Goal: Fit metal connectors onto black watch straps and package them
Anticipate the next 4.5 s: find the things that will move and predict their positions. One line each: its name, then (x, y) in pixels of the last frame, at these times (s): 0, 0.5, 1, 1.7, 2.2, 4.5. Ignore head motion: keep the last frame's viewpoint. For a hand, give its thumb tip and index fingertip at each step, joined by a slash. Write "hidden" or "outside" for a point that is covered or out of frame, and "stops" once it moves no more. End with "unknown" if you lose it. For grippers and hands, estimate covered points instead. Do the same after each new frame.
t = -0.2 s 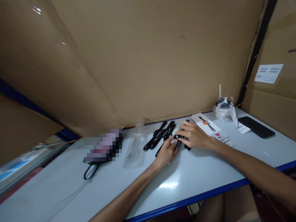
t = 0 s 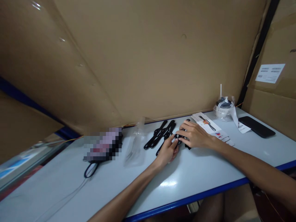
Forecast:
left hand: (183, 137)/(180, 140) (182, 139)/(178, 141) (183, 139)/(179, 141) (182, 143)/(180, 143) (181, 143)/(181, 144) unknown

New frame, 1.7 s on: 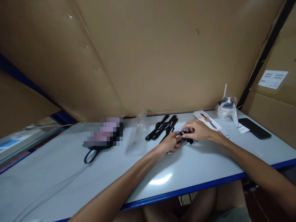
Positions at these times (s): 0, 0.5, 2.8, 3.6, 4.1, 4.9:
right hand: (184, 134)/(181, 133) (179, 131)/(183, 132) unknown

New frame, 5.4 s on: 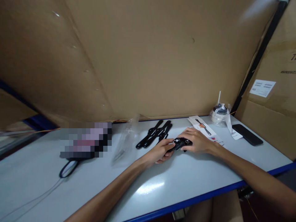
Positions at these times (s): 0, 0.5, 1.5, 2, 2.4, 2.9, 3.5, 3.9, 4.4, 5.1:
left hand: (178, 144)/(174, 147) (180, 145)/(177, 148) (175, 145)/(177, 147) (177, 144)/(179, 147) (177, 145)/(179, 147) (177, 146)/(181, 147) (179, 146)/(179, 148) (178, 148)/(179, 148) (179, 148)/(178, 150) (177, 148)/(176, 149)
right hand: (181, 149)/(177, 140) (180, 150)/(177, 141) (177, 143)/(179, 146) (181, 142)/(177, 144) (177, 144)/(180, 142) (177, 141)/(178, 142) (179, 143)/(178, 145) (179, 144)/(175, 146) (180, 141)/(178, 144) (180, 142)/(181, 147)

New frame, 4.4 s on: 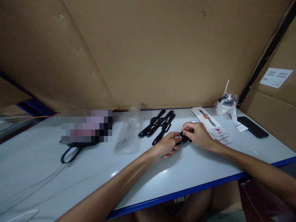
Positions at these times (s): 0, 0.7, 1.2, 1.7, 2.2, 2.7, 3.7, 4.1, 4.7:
black watch strap with case: (183, 138) (182, 136) (182, 138) (184, 136) (183, 136) (182, 137) (184, 136) (184, 135) (180, 125)
left hand: (184, 138)/(182, 139) (182, 137)/(181, 139) (182, 138)/(183, 139) (182, 138)/(182, 139) (182, 137)/(183, 138) (183, 138)/(184, 135) (184, 136)/(184, 134) (183, 135)/(185, 132) (182, 127)/(179, 120)
right hand: (185, 131)/(182, 133) (184, 132)/(185, 137) (182, 133)/(181, 136) (185, 128)/(186, 134) (184, 130)/(189, 138) (183, 132)/(189, 139) (186, 128)/(191, 135) (186, 128)/(194, 135) (186, 130)/(185, 131)

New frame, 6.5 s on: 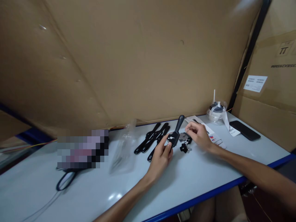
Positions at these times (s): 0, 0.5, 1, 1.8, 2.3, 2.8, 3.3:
left hand: (175, 140)/(174, 134) (177, 141)/(176, 134) (174, 140)/(173, 135) (173, 144)/(173, 137) (172, 146)/(175, 137) (171, 151)/(174, 137) (172, 147)/(175, 141)
right hand: (185, 131)/(186, 134) (184, 132)/(180, 132) (178, 143)/(178, 144) (179, 139)/(175, 140) (179, 143)/(178, 148) (176, 143)/(179, 145) (178, 139)/(182, 148)

